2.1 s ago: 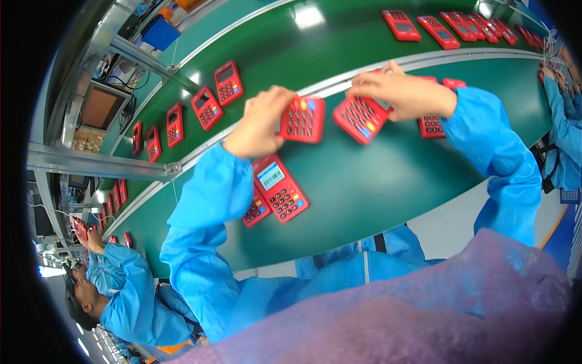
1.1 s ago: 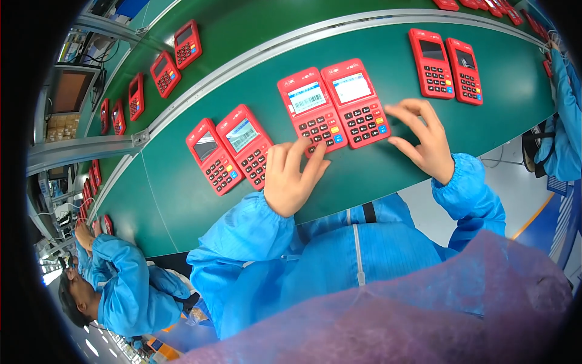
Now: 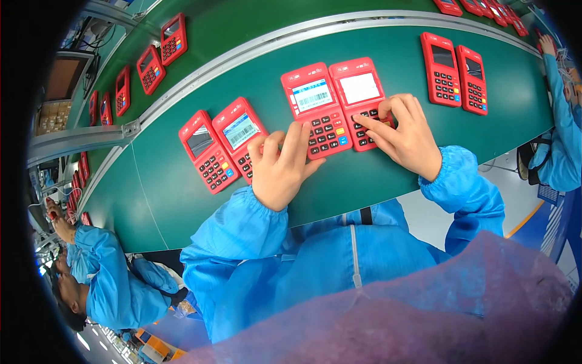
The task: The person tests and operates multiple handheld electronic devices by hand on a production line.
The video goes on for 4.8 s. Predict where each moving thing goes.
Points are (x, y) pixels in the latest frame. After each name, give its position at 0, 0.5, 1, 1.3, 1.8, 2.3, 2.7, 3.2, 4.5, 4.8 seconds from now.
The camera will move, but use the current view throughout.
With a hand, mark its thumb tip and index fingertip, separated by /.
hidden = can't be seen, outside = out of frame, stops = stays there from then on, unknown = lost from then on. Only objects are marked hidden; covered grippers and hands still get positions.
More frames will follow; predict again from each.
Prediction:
red handheld payment terminal: (316, 111) (316, 111) (316, 111) (316, 111) (316, 111) (316, 111) (318, 109) (316, 96) (169, 41) (169, 41)
red handheld payment terminal: (362, 104) (362, 104) (362, 104) (362, 104) (362, 104) (362, 104) (366, 103) (362, 86) outside outside
red handheld payment terminal: outside outside outside outside outside outside outside outside outside (317, 92)
red handheld payment terminal: (447, 6) (447, 6) (447, 6) (447, 6) (447, 6) (447, 6) (447, 6) (447, 6) outside (389, 79)
left hand: (314, 161)/(304, 124) (321, 157)/(329, 136) (321, 157)/(320, 121) (318, 159)/(320, 126) (309, 161)/(311, 141) (315, 160)/(330, 144) (317, 147)/(300, 92) (326, 93)/(303, 37) outside (274, 96)/(324, 71)
right hand: (372, 135)/(362, 117) (393, 142)/(384, 127) (388, 130)/(380, 112) (386, 137)/(375, 120) (380, 149)/(369, 134) (392, 151)/(384, 136) (386, 138)/(390, 94) (349, 112)/(353, 56) outside (404, 84)/(373, 82)

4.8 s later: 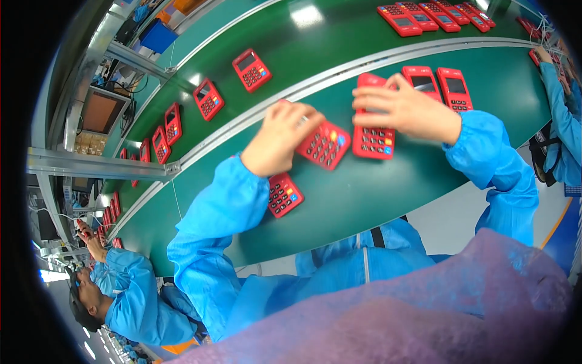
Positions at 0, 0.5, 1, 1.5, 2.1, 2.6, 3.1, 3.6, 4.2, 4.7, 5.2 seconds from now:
red handheld payment terminal: (314, 136) (317, 161) (324, 157) stops
red handheld payment terminal: (375, 116) (366, 148) (359, 146) stops
left hand: (287, 144)/(321, 119) (326, 200)/(320, 156) (333, 202)/(338, 188) (330, 204)/(339, 186) (331, 202)/(317, 173) (335, 200)/(339, 181) (335, 199)/(335, 176) (334, 199)/(332, 168) (325, 204)/(322, 189) (328, 205)/(327, 188) (327, 203)/(338, 186)
right hand: (388, 118)/(359, 121) (387, 190)/(371, 142) (390, 179)/(384, 155) (391, 182)/(379, 173) (372, 174)/(360, 159) (395, 174)/(386, 161) (393, 168)/(383, 155) (384, 167)/(373, 152) (378, 183)/(368, 170) (387, 179)/(374, 166) (393, 182)/(381, 171)

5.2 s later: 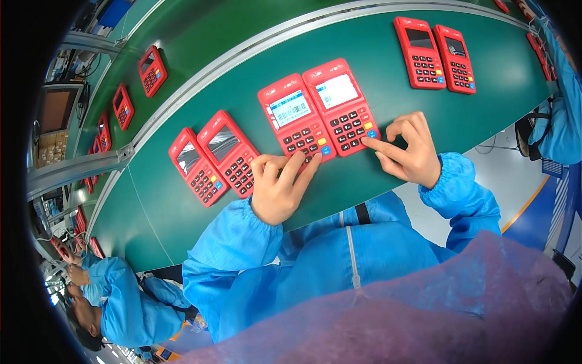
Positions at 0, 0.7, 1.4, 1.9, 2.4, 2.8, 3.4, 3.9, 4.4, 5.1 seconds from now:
red handheld payment terminal: (296, 119) (291, 119) (176, 41) (145, 60) stops
red handheld payment terminal: (341, 107) (337, 108) (217, 8) (202, 16) stops
red handheld payment terminal: hidden outside outside outside outside (260, 102) (297, 119) stops
red handheld payment terminal: hidden outside outside outside outside (371, 61) (368, 100) (349, 95) (344, 101) (344, 101)
left hand: (302, 175)/(315, 155) (303, 114)/(268, 60) (188, 43)/(174, 13) outside outside (247, 116)/(228, 86) (306, 170)/(310, 125) (312, 164)/(324, 131) (314, 163)/(318, 128) (300, 175)/(313, 156)
right hand: (382, 152)/(368, 139) (331, 121)/(330, 71) (234, 19)/outside outside outside (383, 60)/(396, 22) (385, 126)/(373, 77) (350, 124)/(350, 81) (356, 131)/(350, 90) (384, 144)/(376, 131)

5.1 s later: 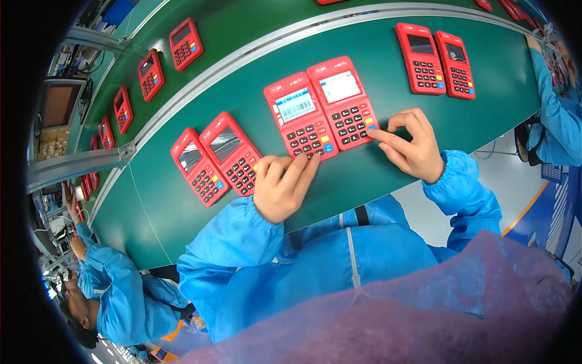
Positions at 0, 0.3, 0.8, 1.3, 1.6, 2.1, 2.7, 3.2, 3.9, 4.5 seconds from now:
left hand: (301, 175)/(314, 156) (300, 175)/(315, 154) (310, 175)/(310, 146) (302, 169)/(290, 135) (311, 169)/(311, 144) (310, 168)/(313, 145) (306, 165)/(311, 129) (302, 172)/(300, 149) (305, 171)/(316, 153) (303, 145)/(273, 92)
right hand: (382, 145)/(374, 133) (383, 147)/(374, 134) (377, 143)/(367, 128) (354, 133)/(341, 116) (383, 139)/(374, 125) (379, 141)/(368, 126) (373, 127)/(361, 110) (363, 144)/(351, 131) (383, 145)/(373, 131) (375, 125)/(369, 86)

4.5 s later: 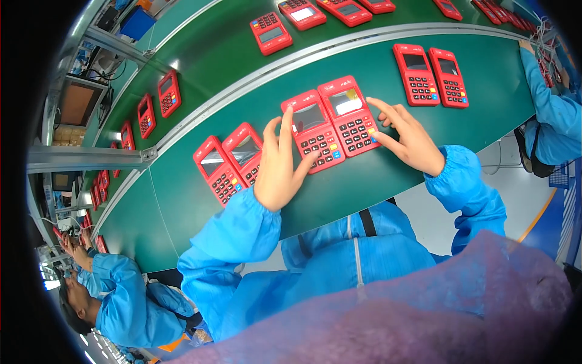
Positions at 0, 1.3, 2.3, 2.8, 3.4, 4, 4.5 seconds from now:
red handheld payment terminal: (313, 130) (152, 94) stops
red handheld payment terminal: (350, 116) (188, 77) stops
red handheld payment terminal: (271, 33) (256, 47) (307, 141) (306, 141) (304, 141) (477, 73) (512, 71)
red handheld payment terminal: (302, 13) (284, 27) (361, 120) stops
left hand: (314, 157)/(289, 109) (277, 46)/(248, 29) (294, 168)/(324, 149) (317, 182)/(293, 132) (332, 241)/(339, 233) (329, 233)/(339, 227) (340, 216)/(348, 206)
right hand: (377, 138)/(370, 104) (270, 34)/(285, 8) (388, 133)/(362, 124) (373, 163)/(373, 103) (304, 178)/(308, 129) (475, 90)/(498, 69) (505, 74)/(519, 75)

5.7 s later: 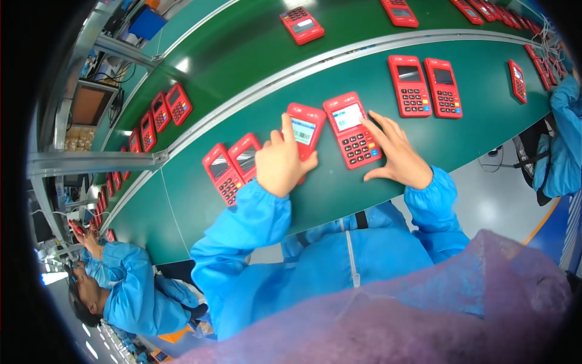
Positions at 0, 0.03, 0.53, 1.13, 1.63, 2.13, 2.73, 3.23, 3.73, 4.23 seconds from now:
left hand: (310, 153)/(282, 112) (313, 154)/(283, 115) (321, 185)/(295, 133) (310, 192)/(321, 175) (319, 194)/(322, 174) (315, 187)/(303, 161) (317, 187)/(319, 169) (320, 186)/(315, 159) (311, 194)/(303, 174) (318, 192)/(318, 178)
right hand: (368, 178)/(364, 121) (363, 178)/(357, 120) (352, 175)/(348, 120) (377, 173)/(368, 160) (375, 171)/(363, 156) (356, 159)/(345, 145) (376, 165)/(361, 153) (369, 156)/(356, 140) (363, 170)/(349, 157) (373, 168)/(360, 154)

